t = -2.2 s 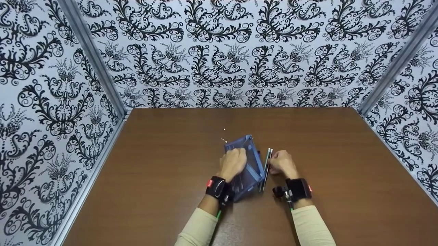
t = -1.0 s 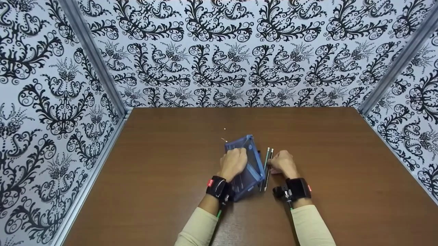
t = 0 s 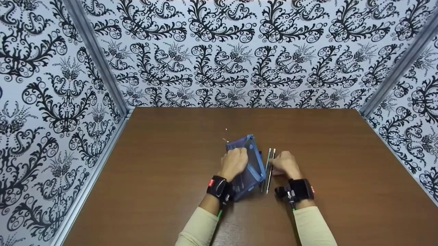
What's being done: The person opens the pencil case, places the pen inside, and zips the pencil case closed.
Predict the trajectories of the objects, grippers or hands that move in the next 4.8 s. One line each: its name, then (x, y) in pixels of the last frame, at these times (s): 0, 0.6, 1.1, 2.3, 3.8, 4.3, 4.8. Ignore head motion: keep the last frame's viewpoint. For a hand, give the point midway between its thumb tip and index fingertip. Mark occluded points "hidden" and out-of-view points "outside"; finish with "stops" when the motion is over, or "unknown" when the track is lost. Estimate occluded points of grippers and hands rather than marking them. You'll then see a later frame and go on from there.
black pencil with white eraser: (271, 170) (272, 164) (274, 156) (276, 151) (277, 150) stops
right hand: (273, 165) (275, 157) (279, 150) (281, 146) (283, 144) (283, 143) (286, 142)

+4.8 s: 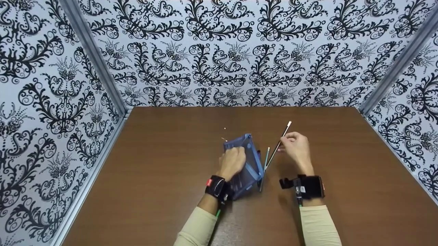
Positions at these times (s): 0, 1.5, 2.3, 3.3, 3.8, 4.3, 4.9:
black pencil with white eraser: (278, 146) (277, 144) (273, 145) (266, 148) (265, 151) stops
right hand: (285, 141) (283, 139) (279, 140) (271, 144) (269, 147) (270, 148) (266, 148)

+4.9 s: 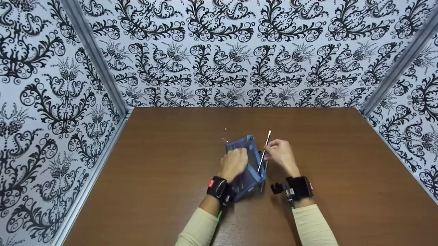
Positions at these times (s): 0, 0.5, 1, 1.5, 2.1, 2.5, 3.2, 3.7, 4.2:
black pencil with white eraser: (264, 153) (259, 153) (253, 156) (251, 157) hidden hidden hidden hidden hidden
right hand: (267, 149) (261, 151) (256, 155) (254, 157) (259, 154) (268, 151) (272, 158) (272, 162) (271, 165)

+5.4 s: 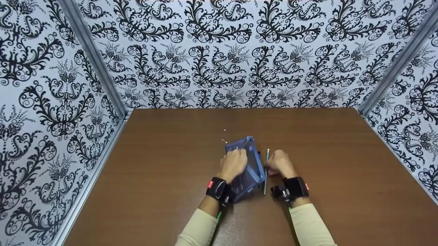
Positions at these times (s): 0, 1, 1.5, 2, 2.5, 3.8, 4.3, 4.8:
green pencil with white eraser: (266, 172) (268, 172) (269, 172) (270, 172) (270, 171) (275, 156) (276, 150) (276, 149)
right hand: (269, 168) (267, 167) (267, 166) (268, 166) (269, 164) (278, 148) (282, 142) (281, 142)

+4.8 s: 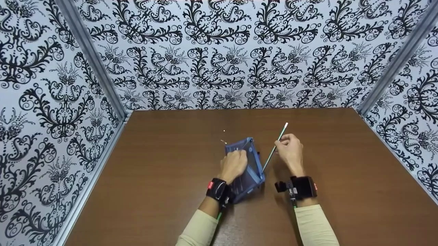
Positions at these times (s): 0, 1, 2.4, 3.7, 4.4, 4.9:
green pencil with white eraser: (274, 148) (270, 148) (257, 154) hidden hidden hidden
right hand: (280, 142) (276, 143) (261, 152) (252, 159) (266, 159) (266, 164)

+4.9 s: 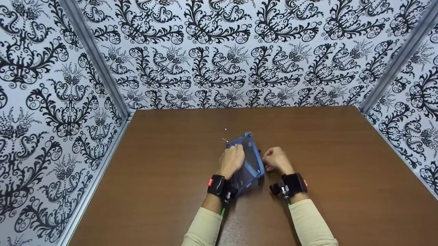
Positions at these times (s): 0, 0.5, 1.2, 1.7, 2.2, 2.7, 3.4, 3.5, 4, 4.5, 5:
purple and black pen: (261, 169) (260, 167) (269, 168) (274, 168) (278, 163) (278, 156) (267, 152) (266, 152) (259, 155) hidden hidden
right hand: (267, 162) (265, 164) (270, 165) (274, 165) (277, 158) (281, 150) (273, 146) (270, 147) (262, 151) (263, 153) (259, 165)

